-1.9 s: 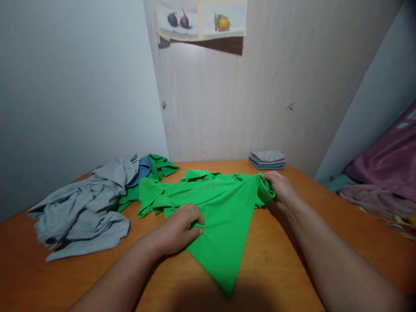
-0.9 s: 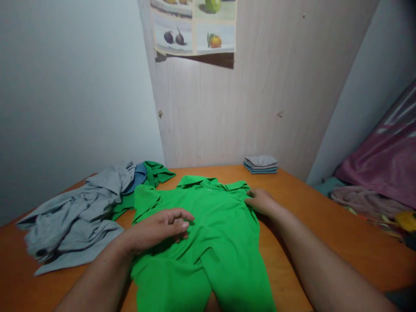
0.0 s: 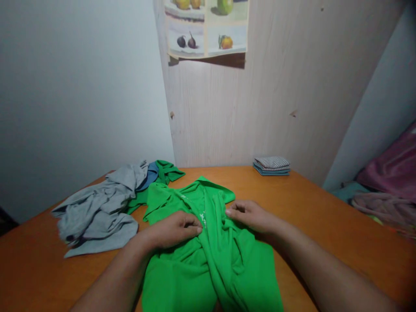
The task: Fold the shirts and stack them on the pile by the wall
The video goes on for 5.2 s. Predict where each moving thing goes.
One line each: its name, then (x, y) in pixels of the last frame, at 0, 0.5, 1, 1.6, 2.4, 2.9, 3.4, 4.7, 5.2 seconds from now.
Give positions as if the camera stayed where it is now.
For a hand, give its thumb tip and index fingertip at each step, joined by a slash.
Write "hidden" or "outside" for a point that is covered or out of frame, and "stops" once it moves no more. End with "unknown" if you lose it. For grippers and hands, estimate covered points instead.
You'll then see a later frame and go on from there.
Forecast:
bright green polo shirt: (209, 244) (212, 246) (211, 240) (210, 256) (211, 253) (203, 248) (205, 251) (209, 248) (211, 252)
left hand: (204, 231)/(199, 237) (202, 231)/(185, 237) (208, 222)/(203, 228) (217, 246)/(205, 247) (204, 259)/(217, 247) (184, 197)/(185, 197) (180, 190)/(180, 192) (198, 209)/(201, 214) (211, 215)/(198, 234)
right hand: (226, 214)/(231, 218) (237, 203)/(240, 209) (236, 210)/(239, 214) (227, 257)/(224, 253) (225, 218)/(222, 196) (240, 190)/(245, 199) (240, 190)/(244, 198) (240, 191)/(238, 197) (243, 185)/(242, 193)

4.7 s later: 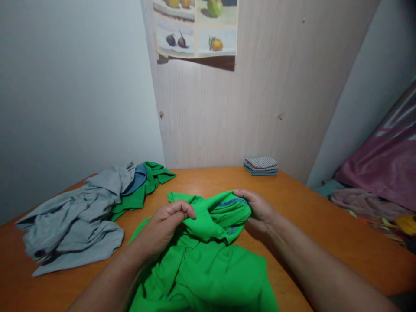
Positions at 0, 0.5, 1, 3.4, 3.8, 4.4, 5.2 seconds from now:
bright green polo shirt: (202, 253) (203, 257) (201, 260) (192, 263) (192, 264) (202, 254) (209, 264)
left hand: (190, 212)/(193, 217) (203, 219)/(190, 239) (200, 212)/(187, 233) (157, 192)/(161, 190) unknown
right hand: (232, 192)/(230, 198) (235, 186)/(234, 195) (235, 185)/(234, 189) (213, 218)/(210, 199) (214, 206)/(214, 210) (247, 180)/(247, 183) (247, 191)/(247, 182)

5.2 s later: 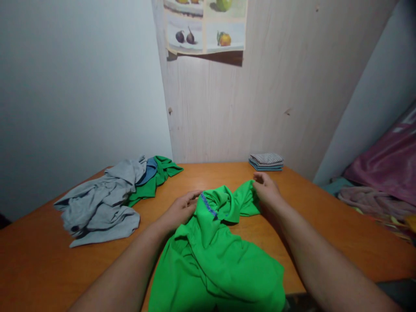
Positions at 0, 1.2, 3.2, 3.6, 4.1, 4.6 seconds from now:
bright green polo shirt: (214, 247) (211, 234) (206, 179) (208, 186) (230, 243) (218, 246)
right hand: (251, 185)/(251, 176) (272, 172)/(271, 172) (287, 121)/(286, 118) (285, 135)/(284, 130) (285, 213)/(292, 218) (226, 212)/(228, 215)

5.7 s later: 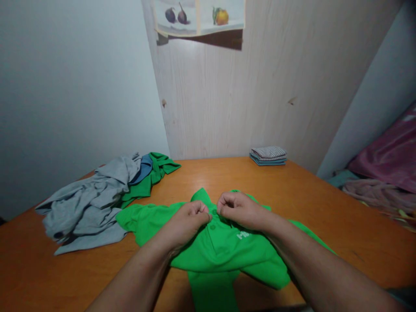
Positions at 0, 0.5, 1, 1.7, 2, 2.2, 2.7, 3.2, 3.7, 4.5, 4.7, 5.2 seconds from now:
left hand: (212, 218)/(207, 219) (213, 217)/(206, 219) (213, 213)/(206, 213) (216, 207)/(208, 211) (216, 211)/(206, 214) (214, 214)/(206, 215) (213, 206)/(212, 208) (224, 218)/(214, 221) (217, 217)/(211, 216) (217, 214)/(214, 218) stops
right hand: (221, 213)/(221, 215) (216, 215)/(218, 214) (217, 207)/(218, 209) (218, 203)/(219, 206) (218, 208)/(219, 208) (218, 214)/(218, 212) (223, 202)/(223, 202) (226, 192)/(228, 194) (224, 204)/(223, 206) (228, 216)/(226, 217) (226, 217)/(224, 217) (222, 218)/(223, 217)

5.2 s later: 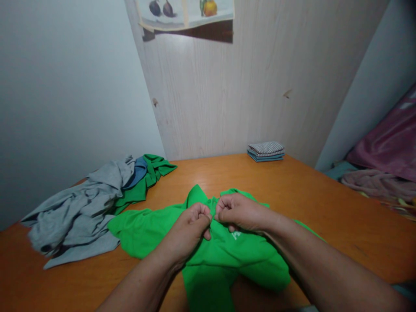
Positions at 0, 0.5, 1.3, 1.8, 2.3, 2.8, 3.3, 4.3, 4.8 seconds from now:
bright green polo shirt: (213, 245) (214, 245) (214, 240) (213, 240) (211, 257) (211, 255) (213, 246) (217, 241) (215, 245)
left hand: (214, 215)/(212, 219) (215, 216)/(213, 221) (198, 217)/(198, 209) (188, 206)/(184, 198) (180, 197)/(193, 206) (190, 196)/(198, 192) (188, 201)/(186, 183) unknown
right hand: (219, 220)/(220, 219) (219, 217)/(221, 218) (240, 208)/(246, 212) (236, 203)/(231, 198) (247, 194)/(235, 220) (228, 214)/(235, 214) (230, 190)/(238, 195) (233, 181)/(235, 183) (230, 184)/(233, 186)

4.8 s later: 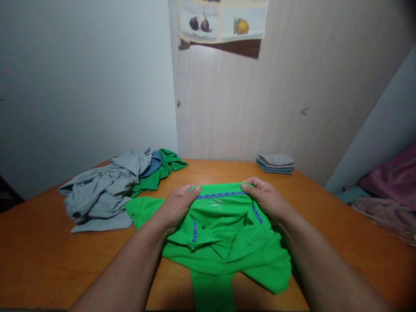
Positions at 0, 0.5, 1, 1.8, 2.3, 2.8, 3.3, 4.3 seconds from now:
left hand: (203, 186)/(207, 193) (202, 185)/(206, 195) (197, 181)/(200, 186) (194, 184)/(190, 185) (232, 210)/(224, 220) (230, 217)/(221, 222) (229, 216)/(220, 220) (203, 233)/(209, 222)
right hand: (242, 186)/(243, 189) (241, 186)/(243, 191) (246, 187)/(247, 189) (244, 190)/(243, 187) (232, 201)/(228, 195) (234, 198)/(228, 194) (236, 203)/(233, 193) (241, 188)/(238, 186)

